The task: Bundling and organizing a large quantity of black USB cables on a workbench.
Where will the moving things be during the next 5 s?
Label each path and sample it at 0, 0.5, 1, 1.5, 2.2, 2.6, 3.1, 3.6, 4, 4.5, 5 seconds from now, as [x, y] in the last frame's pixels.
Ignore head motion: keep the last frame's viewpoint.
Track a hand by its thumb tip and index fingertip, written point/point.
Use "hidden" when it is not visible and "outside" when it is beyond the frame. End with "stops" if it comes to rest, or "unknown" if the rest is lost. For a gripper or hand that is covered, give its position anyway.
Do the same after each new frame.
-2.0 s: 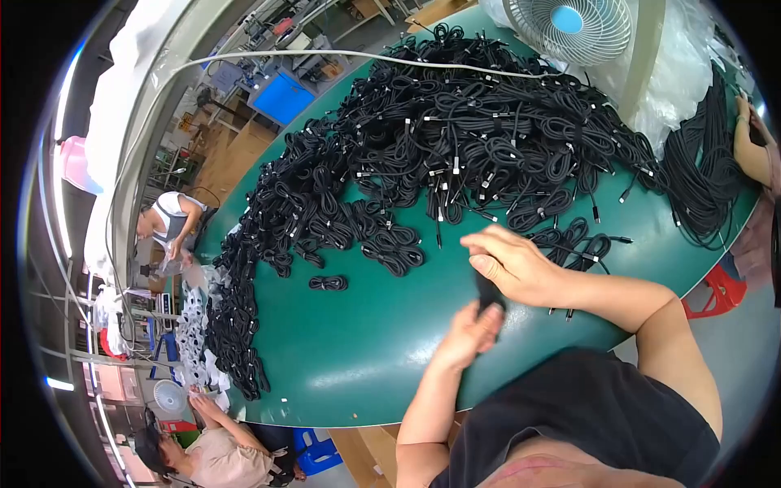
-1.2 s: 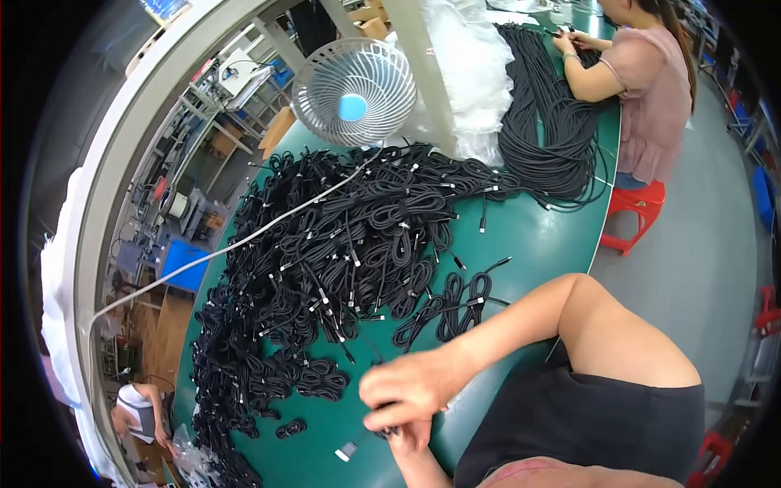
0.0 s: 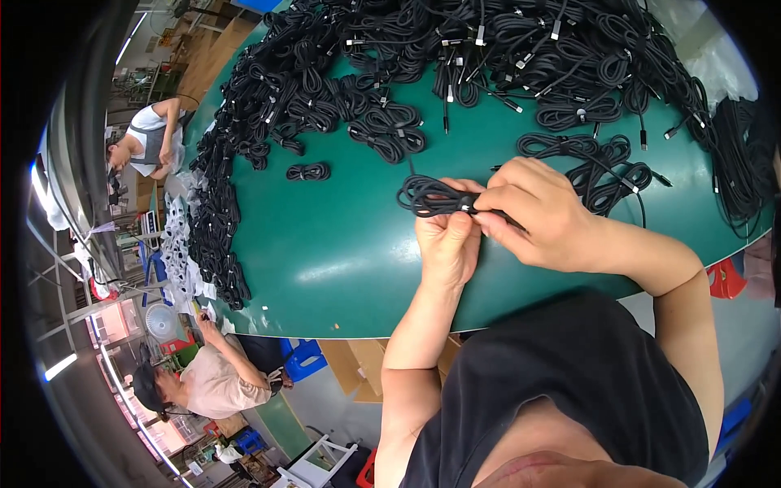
coiled black USB cable: [454, 200] [448, 200] [484, 217] [478, 227] [469, 251] [456, 232] [493, 230] [511, 253] [509, 215] [543, 213] [536, 219]
left hand: [463, 217]/[462, 186] [445, 216]/[440, 182] [438, 219]/[430, 206] [416, 215]/[431, 191] [441, 213]/[475, 171] [476, 244]/[470, 201] [499, 249]/[506, 221] [496, 256]/[537, 224] [454, 227]/[495, 204] [520, 223]/[558, 225] [539, 231]/[555, 211]
right hand: [491, 217]/[492, 207] [493, 201]/[484, 151] [515, 227]/[498, 194] [518, 249]/[491, 214] [509, 226]/[486, 207] [530, 246]/[523, 225] [531, 251]/[525, 240] [528, 202]/[502, 159] [521, 174]/[514, 172] [531, 119]/[532, 165] [513, 131]/[505, 154]

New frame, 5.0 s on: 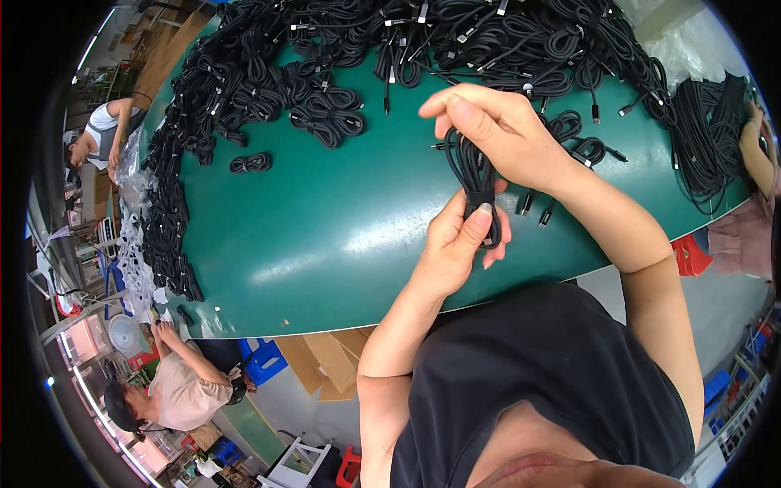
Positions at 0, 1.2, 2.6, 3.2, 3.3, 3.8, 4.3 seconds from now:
coiled black USB cable: [478, 193] [441, 189] [446, 234] hidden hidden hidden hidden
coiled black USB cable: [499, 123] [499, 123] [499, 123] [441, 167] [413, 161] [309, 81] [324, 95]
left hand: [482, 206]/[500, 186] [424, 181]/[445, 162] [421, 222]/[447, 255] [402, 168]/[388, 141] [431, 161]/[426, 135] [301, 100]/[329, 53] [325, 121]/[341, 64]
right hand: [447, 100]/[442, 128] [449, 161]/[453, 166] [442, 184]/[418, 183] [470, 156]/[458, 148] [445, 158]/[425, 144] [393, 116]/[390, 93] [400, 133]/[398, 114]

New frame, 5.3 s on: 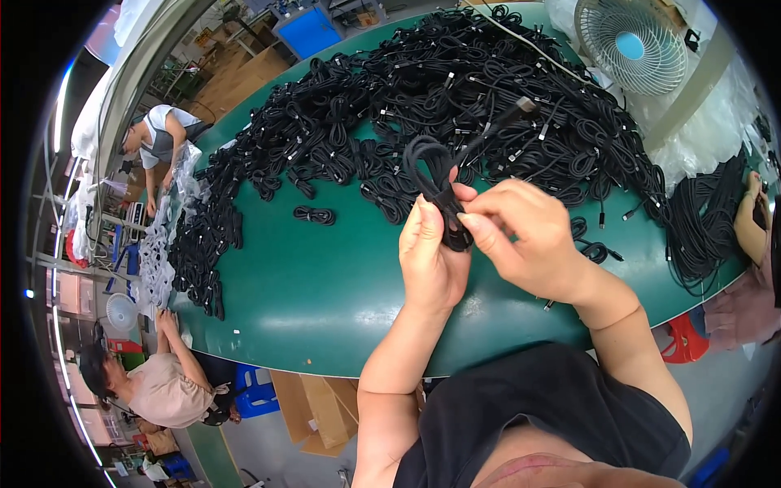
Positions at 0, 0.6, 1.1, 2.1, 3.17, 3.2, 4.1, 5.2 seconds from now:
coiled black USB cable: [442, 195] [481, 208] [470, 204] [488, 216] [462, 281] [463, 293] [416, 195] hidden
bunch of coiled black cables: [388, 185] [388, 185] [388, 185] [388, 185] [388, 185] [388, 185] [394, 180] [332, 216]
left hand: [419, 202]/[447, 171] [468, 207]/[479, 190] [456, 211]/[460, 184] [436, 210]/[473, 186] [441, 290]/[449, 265] [445, 302]/[454, 278] [418, 211]/[412, 185] [464, 234]/[441, 178]
right hand: [468, 226]/[481, 216] [487, 200]/[494, 192] [485, 198]/[484, 192] [485, 190]/[484, 159] [481, 296]/[482, 300] [483, 310]/[494, 316] [515, 267]/[513, 240] [503, 145]/[492, 151]

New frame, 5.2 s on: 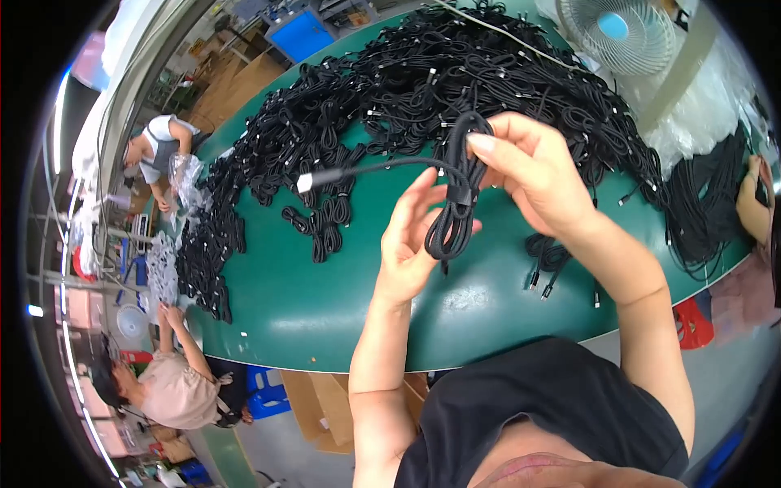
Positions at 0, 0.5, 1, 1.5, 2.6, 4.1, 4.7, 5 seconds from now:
coiled black USB cable: [460, 192] [414, 218] [414, 253] [447, 292] [439, 219] [437, 217] [442, 209] [456, 211]
left hand: [449, 228]/[426, 174] [435, 232]/[424, 184] [423, 263]/[423, 231] [454, 302]/[462, 270] [434, 222]/[428, 199] [432, 233]/[420, 198] [406, 222]/[411, 195] [415, 218]/[430, 198]
right hand: [479, 138]/[470, 144] [459, 199]/[445, 214] [493, 263]/[493, 248] [508, 312]/[512, 298] [487, 234]/[487, 223] [472, 214]/[457, 196] [480, 212]/[460, 178] [482, 213]/[469, 175]

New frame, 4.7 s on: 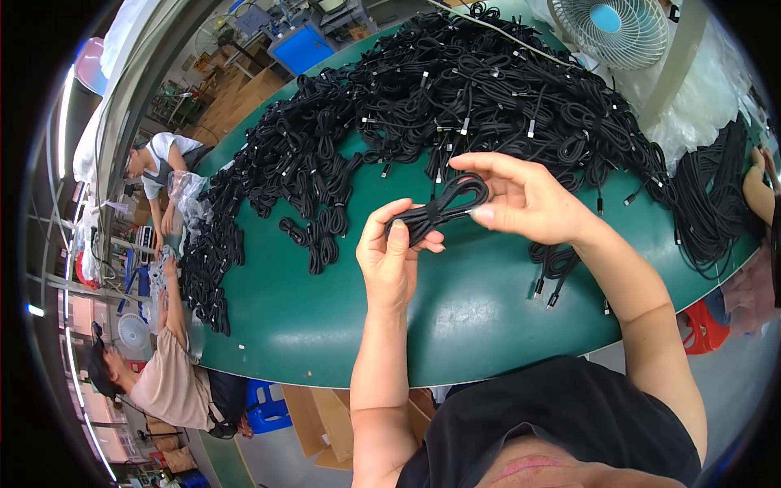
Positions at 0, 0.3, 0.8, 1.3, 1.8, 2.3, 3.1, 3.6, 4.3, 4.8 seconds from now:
coiled black USB cable: [436, 211] [451, 214] [519, 255] hidden hidden hidden hidden hidden hidden hidden
coiled black USB cable: hidden hidden hidden hidden [473, 250] [438, 201] [416, 220] [442, 219] [432, 206] [439, 222]
left hand: [397, 226]/[405, 199] [408, 222]/[424, 202] [502, 266]/[525, 266] [350, 211]/[366, 195] [470, 246]/[474, 218] [428, 233]/[430, 194] [421, 214]/[437, 210] [430, 217]/[457, 209] [381, 221]/[412, 203] [442, 229]/[446, 214]
right hand: [475, 212]/[454, 177] [479, 214]/[462, 173] [487, 200]/[503, 207] [584, 128]/[578, 107] [483, 229]/[476, 204] [468, 215]/[473, 225] [470, 234]/[477, 227] [460, 250]/[460, 230] [470, 212]/[474, 193] [477, 221]/[478, 210]

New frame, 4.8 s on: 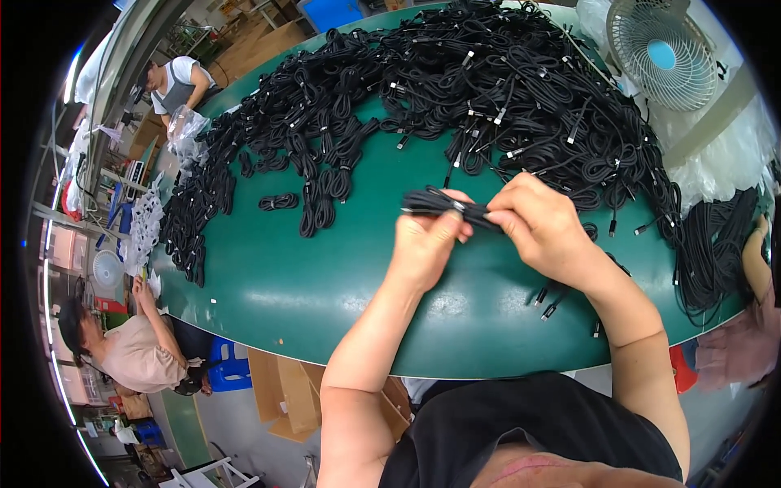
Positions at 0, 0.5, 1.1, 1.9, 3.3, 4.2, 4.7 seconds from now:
coiled black USB cable: [456, 207] [463, 206] [468, 196] [336, 143] hidden hidden hidden
bunch of coiled black cables: [326, 185] [326, 185] [326, 185] [326, 185] [326, 185] [338, 174] [303, 91]
left hand: [457, 215]/[463, 201] [455, 213]/[443, 169] [418, 198]/[432, 185] [312, 154]/[312, 153] [255, 174]/[233, 157] [347, 189]/[342, 155] [315, 111]/[306, 103]
right hand: [498, 215]/[502, 204] [480, 229]/[477, 192] [487, 214]/[493, 173] [477, 204]/[481, 176] [476, 234]/[474, 209] [479, 230]/[479, 210] [474, 236]/[473, 215]

